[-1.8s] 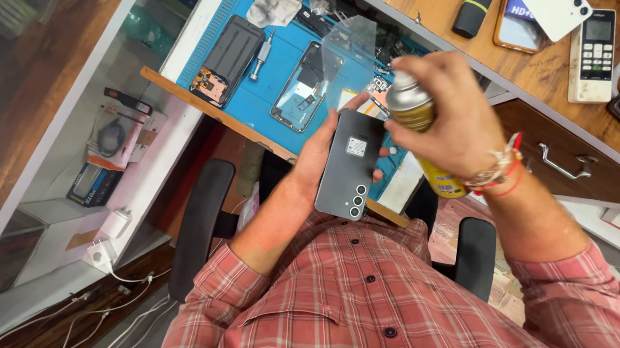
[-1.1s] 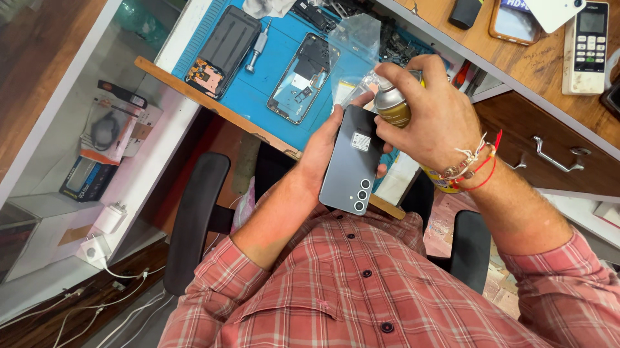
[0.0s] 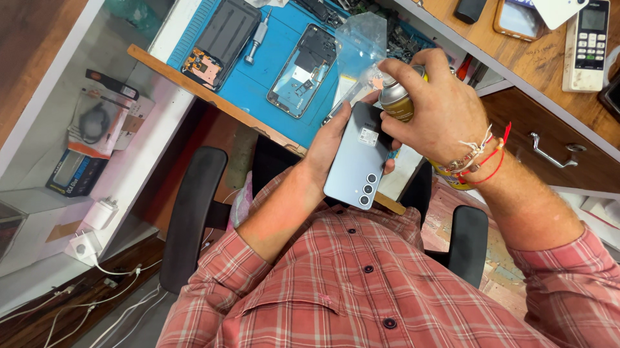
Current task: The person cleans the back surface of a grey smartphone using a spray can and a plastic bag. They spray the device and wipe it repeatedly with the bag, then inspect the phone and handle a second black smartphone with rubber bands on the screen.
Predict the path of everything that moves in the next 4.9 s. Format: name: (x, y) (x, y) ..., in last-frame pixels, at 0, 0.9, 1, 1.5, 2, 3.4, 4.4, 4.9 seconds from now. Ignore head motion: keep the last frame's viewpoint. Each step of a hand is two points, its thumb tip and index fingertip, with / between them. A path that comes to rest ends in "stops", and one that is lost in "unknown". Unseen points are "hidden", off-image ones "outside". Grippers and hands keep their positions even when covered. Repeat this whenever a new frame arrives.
grey Samsung smartphone: (358, 156) (363, 154) (364, 153) (356, 156) (355, 165) (375, 212) (379, 218) (381, 220)
yellow spray can: (424, 129) (427, 118) (436, 97) hidden hidden hidden hidden hidden
clear plastic sheet: (361, 50) (366, 48) (367, 45) (358, 49) (365, 55) (432, 117) (417, 144) (426, 156)
left hand: (343, 98)/(381, 89) (348, 96)/(387, 88) (347, 95)/(387, 86) (339, 97)/(376, 86) (339, 104)/(383, 100) (355, 145)/(416, 160) (365, 147)/(420, 176) (370, 151)/(423, 196)
right hand: (386, 119)/(383, 65) (396, 108)/(404, 46) (412, 83)/(435, 22) (455, 19)/outside (458, 9)/outside (402, 157)/(396, 149) (403, 164)/(401, 156) (411, 168)/(409, 159)

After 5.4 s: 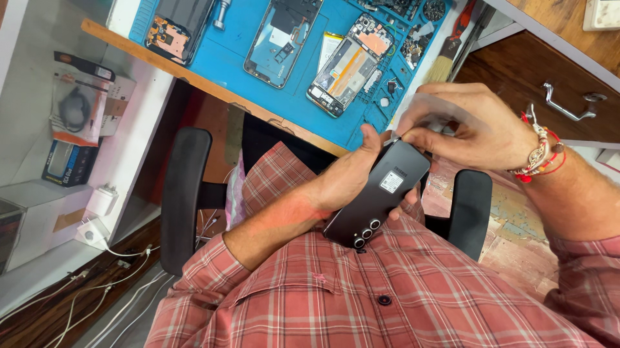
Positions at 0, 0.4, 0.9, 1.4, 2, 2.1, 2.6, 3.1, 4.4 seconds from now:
clear plastic sheet: (433, 113) (439, 116) (454, 96) (430, 108) (435, 103) (448, 100) (471, 97) (474, 98) (463, 99)
left hand: (363, 122)/(424, 167) (362, 124)/(419, 159) (366, 115)/(423, 160) (369, 115)/(420, 169) (365, 117)/(423, 148) (366, 119)/(422, 146) (365, 120)/(420, 156) (368, 116)/(424, 158) (371, 118)/(428, 158)
right hand: (410, 138)/(405, 133) (412, 142)/(407, 134) (410, 132)/(407, 128) (403, 138)/(401, 131) (404, 142)/(404, 134) (408, 142)/(406, 136) (418, 144)/(412, 139) (416, 139)/(412, 130) (421, 152)/(416, 144)

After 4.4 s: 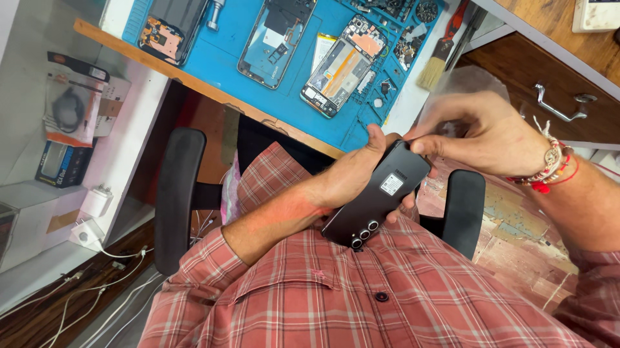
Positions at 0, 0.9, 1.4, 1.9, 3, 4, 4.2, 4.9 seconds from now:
grey Samsung smartphone: (376, 195) (381, 199) (384, 199) (386, 203) (389, 210) (374, 198) (376, 192) (375, 190)
clear plastic sheet: (461, 100) (431, 122) (435, 139) (419, 158) (431, 170) (438, 187) (471, 130) (473, 120)
left hand: (371, 118)/(426, 158) (389, 123)/(437, 178) (393, 125)/(432, 168) (404, 129)/(440, 192) (418, 144)/(443, 204) (395, 128)/(429, 175) (383, 120)/(432, 173) (393, 131)/(433, 169)
right hand: (419, 152)/(414, 144) (430, 147)/(421, 142) (426, 155)/(433, 142) (446, 159)/(454, 145) (448, 179)/(456, 168) (462, 205)/(474, 191) (480, 158)/(479, 155) (431, 138)/(430, 126)

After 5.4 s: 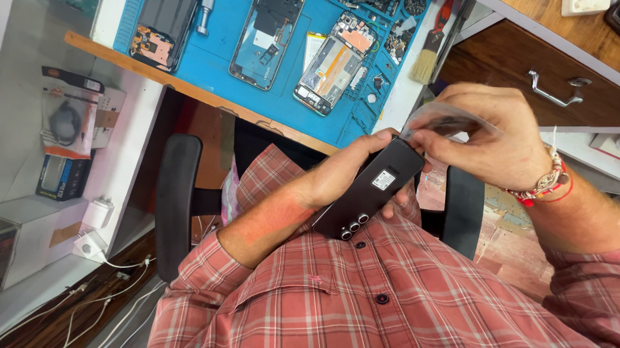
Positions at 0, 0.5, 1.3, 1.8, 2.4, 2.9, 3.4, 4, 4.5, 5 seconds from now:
clear plastic sheet: (451, 121) (454, 145) (463, 145) (460, 145) (455, 129) (465, 119) (468, 121) (467, 122) (473, 121) (466, 141)
left hand: (383, 130)/(419, 166) (388, 129)/(420, 170) (388, 127)/(419, 167) (391, 126)/(423, 166) (393, 132)/(427, 173) (391, 129)/(425, 167) (393, 128)/(421, 168) (395, 131)/(425, 169) (396, 133)/(423, 166) (398, 136)/(421, 170)
right hand: (424, 138)/(419, 124) (428, 147)/(415, 124) (436, 148)/(423, 125) (435, 144)/(422, 125) (430, 140)/(419, 126) (425, 137)/(425, 125) (425, 136)/(427, 130) (427, 135)/(424, 125) (432, 140)/(428, 128) (430, 144)/(430, 132)

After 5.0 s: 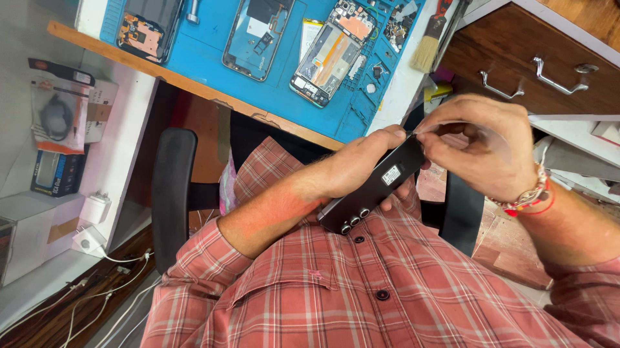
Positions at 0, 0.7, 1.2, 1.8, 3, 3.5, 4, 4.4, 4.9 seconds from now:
grey Samsung smartphone: (372, 185) (369, 195) (371, 197) (371, 196) (373, 204) (389, 183) (387, 192) stops
clear plastic sheet: (465, 135) (428, 135) (428, 138) (416, 129) (424, 147) (435, 106) (414, 137) (419, 138) (413, 153)
left hand: (396, 131)/(419, 165) (391, 154)/(418, 183) (408, 139)/(421, 184) (400, 155)/(421, 185) (404, 155)/(421, 191) (416, 123)/(444, 178) (423, 136)/(453, 166) (425, 129)/(444, 169) (417, 138)/(446, 175)
right hand: (428, 139)/(428, 126) (426, 148)/(415, 132) (436, 155)/(421, 144) (426, 157)/(417, 141) (437, 177)/(453, 157) (427, 145)/(420, 141) (423, 156)/(441, 151) (424, 161)/(429, 151) (431, 172)/(436, 162)

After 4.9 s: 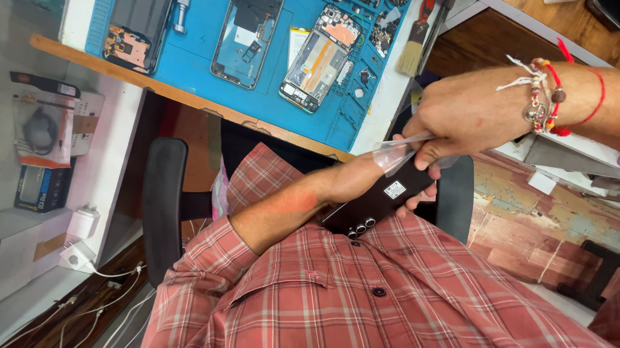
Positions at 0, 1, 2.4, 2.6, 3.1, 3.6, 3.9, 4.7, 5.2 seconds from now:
grey Samsung smartphone: (379, 196) (385, 190) (330, 101) (328, 101) (329, 100) (329, 101) (330, 104) stops
clear plastic sheet: (403, 153) (439, 134) (372, 143) (372, 142) (375, 133) (374, 118) (384, 98) (406, 93) (408, 93)
left hand: (406, 139)/(435, 174) (389, 122)/(439, 172) (282, 54)/(321, 46) (283, 55)/(319, 46) (289, 53)/(325, 46) (294, 52)/(328, 45) (298, 52)/(334, 49) (303, 52)/(336, 50) (305, 56)/(336, 53)
right hand: (420, 171)/(426, 161) (428, 163)/(423, 148) (371, 121)/(371, 122) (370, 119)/(371, 119) (363, 110)/(364, 111) (358, 104)/(361, 104) (355, 95)/(357, 97) (349, 76)/(350, 80) (348, 70)/(349, 76)

